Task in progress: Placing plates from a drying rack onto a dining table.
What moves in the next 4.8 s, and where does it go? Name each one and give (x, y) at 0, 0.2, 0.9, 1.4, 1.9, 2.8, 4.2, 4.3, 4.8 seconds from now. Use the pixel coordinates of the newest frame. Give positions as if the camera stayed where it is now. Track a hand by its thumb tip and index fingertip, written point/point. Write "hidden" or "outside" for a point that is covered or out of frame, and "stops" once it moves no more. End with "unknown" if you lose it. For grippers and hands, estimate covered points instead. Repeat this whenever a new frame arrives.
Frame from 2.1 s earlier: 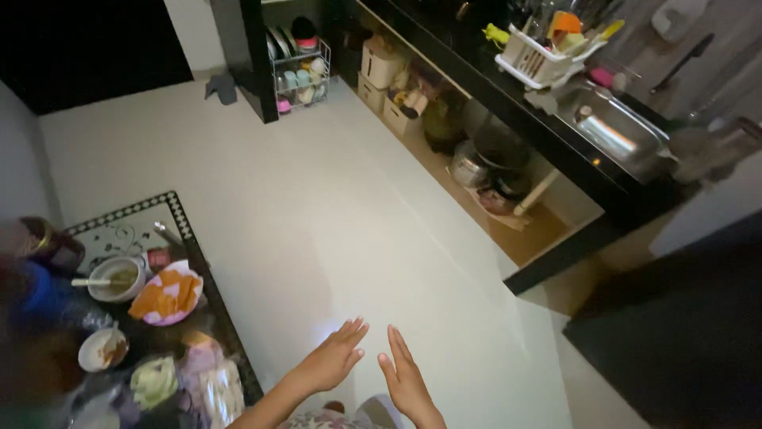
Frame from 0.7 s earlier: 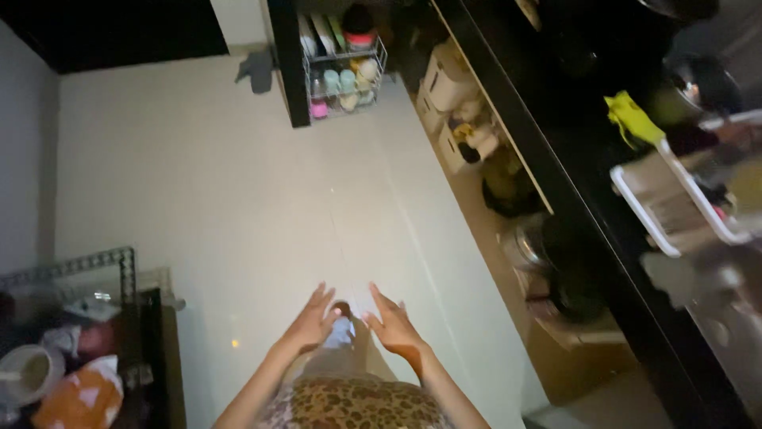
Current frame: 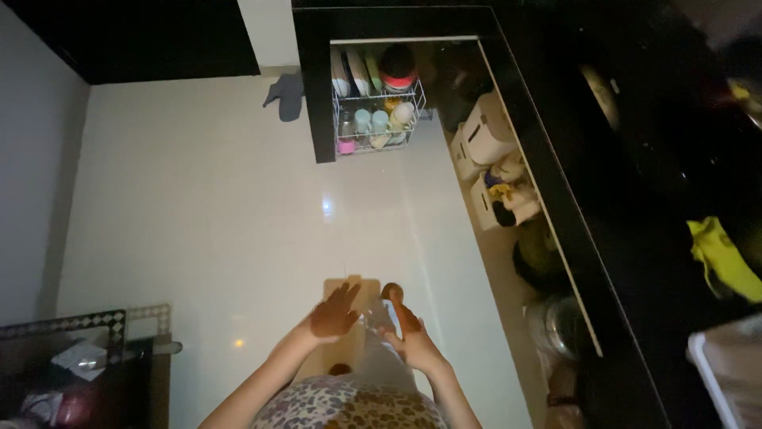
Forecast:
left hand: (354, 315)/(355, 285) (366, 286)/(362, 257) (390, 183)/(380, 161) (382, 115)/(375, 96) (401, 67)/(395, 60) (374, 90)/(370, 83) stops
right hand: (383, 332)/(391, 294) (391, 290)/(400, 254) (410, 170)/(414, 141) (401, 116)/(402, 89) (408, 100)/(408, 91) (383, 79)/(385, 67) (374, 76)/(382, 60) (375, 78)/(382, 62) (373, 75)/(381, 54)

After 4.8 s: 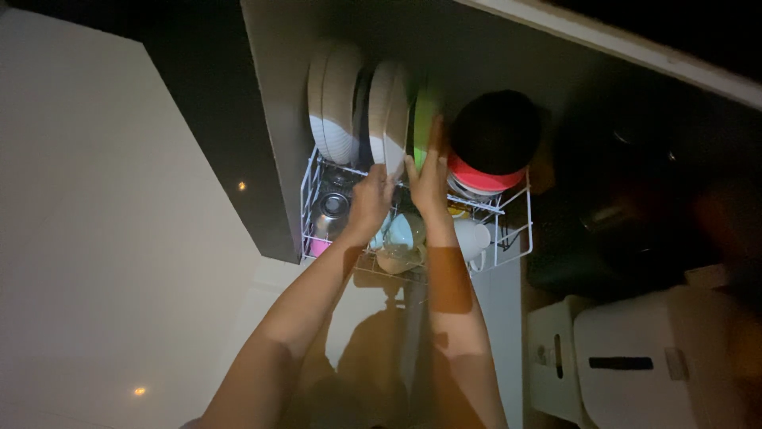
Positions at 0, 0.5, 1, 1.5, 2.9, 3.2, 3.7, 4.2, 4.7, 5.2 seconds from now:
hexagonal dinosaur plate: (383, 122) (388, 131) (382, 144) (374, 172) (347, 353) (353, 320) (347, 281) (300, 330) hidden hidden
left hand: (390, 180)/(387, 175) (378, 180)/(373, 178) (361, 190)/(356, 186) (343, 213)/(336, 209) (278, 321)/(293, 311) (297, 315)/(309, 323) (279, 298)/(293, 305) (239, 361)/(262, 373) outside unknown
right hand: (403, 155)/(436, 119) (404, 155)/(440, 115) (410, 157)/(443, 121) (414, 166)/(445, 132) (403, 318)/(400, 293) (403, 298)/(394, 286) (417, 297)/(412, 292) (459, 350)/(438, 337) outside unknown

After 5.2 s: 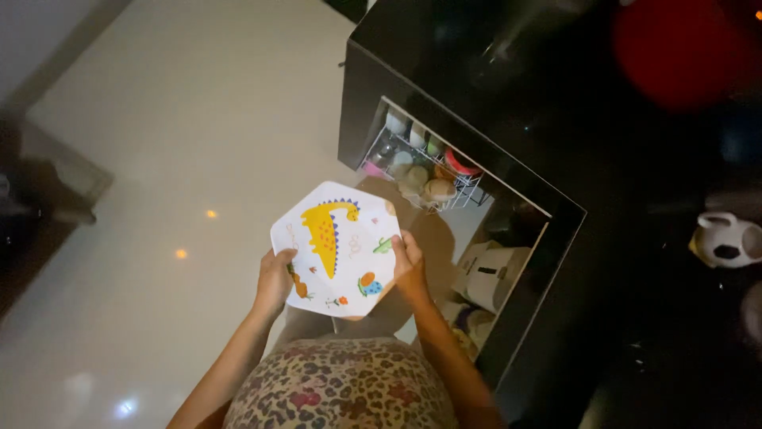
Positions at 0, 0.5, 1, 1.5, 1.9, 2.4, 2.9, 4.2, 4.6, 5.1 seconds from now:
hexagonal dinosaur plate: (336, 250) (267, 308) outside outside outside outside outside outside outside outside
left hand: (292, 247)/(294, 252) (228, 346)/(230, 341) outside outside outside outside outside outside outside outside
right hand: (396, 236)/(389, 236) (320, 251)/(313, 252) (136, 383)/(131, 390) outside outside outside outside outside outside outside

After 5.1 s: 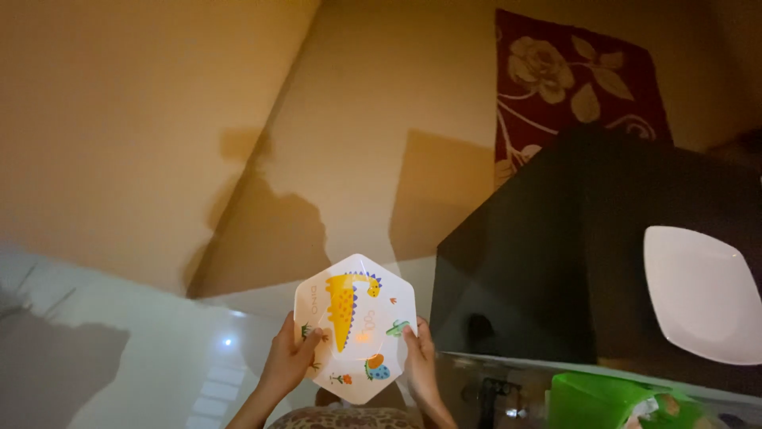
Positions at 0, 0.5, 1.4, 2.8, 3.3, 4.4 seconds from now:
hexagonal dinosaur plate: (355, 328) (387, 317) (486, 298) (490, 315) (485, 320) (488, 322)
large white square plate: (704, 294) (704, 294) (704, 294) outside outside outside
left hand: (316, 335)/(311, 317) (348, 313)/(348, 296) (447, 261)/(454, 263) (490, 270)/(491, 273) (480, 268)/(489, 277) (482, 275)/(481, 281)
right hand: (407, 329)/(401, 319) (438, 344)/(439, 328) (512, 359)/(532, 349) outside (465, 394)/(493, 404) (451, 365)/(472, 376)

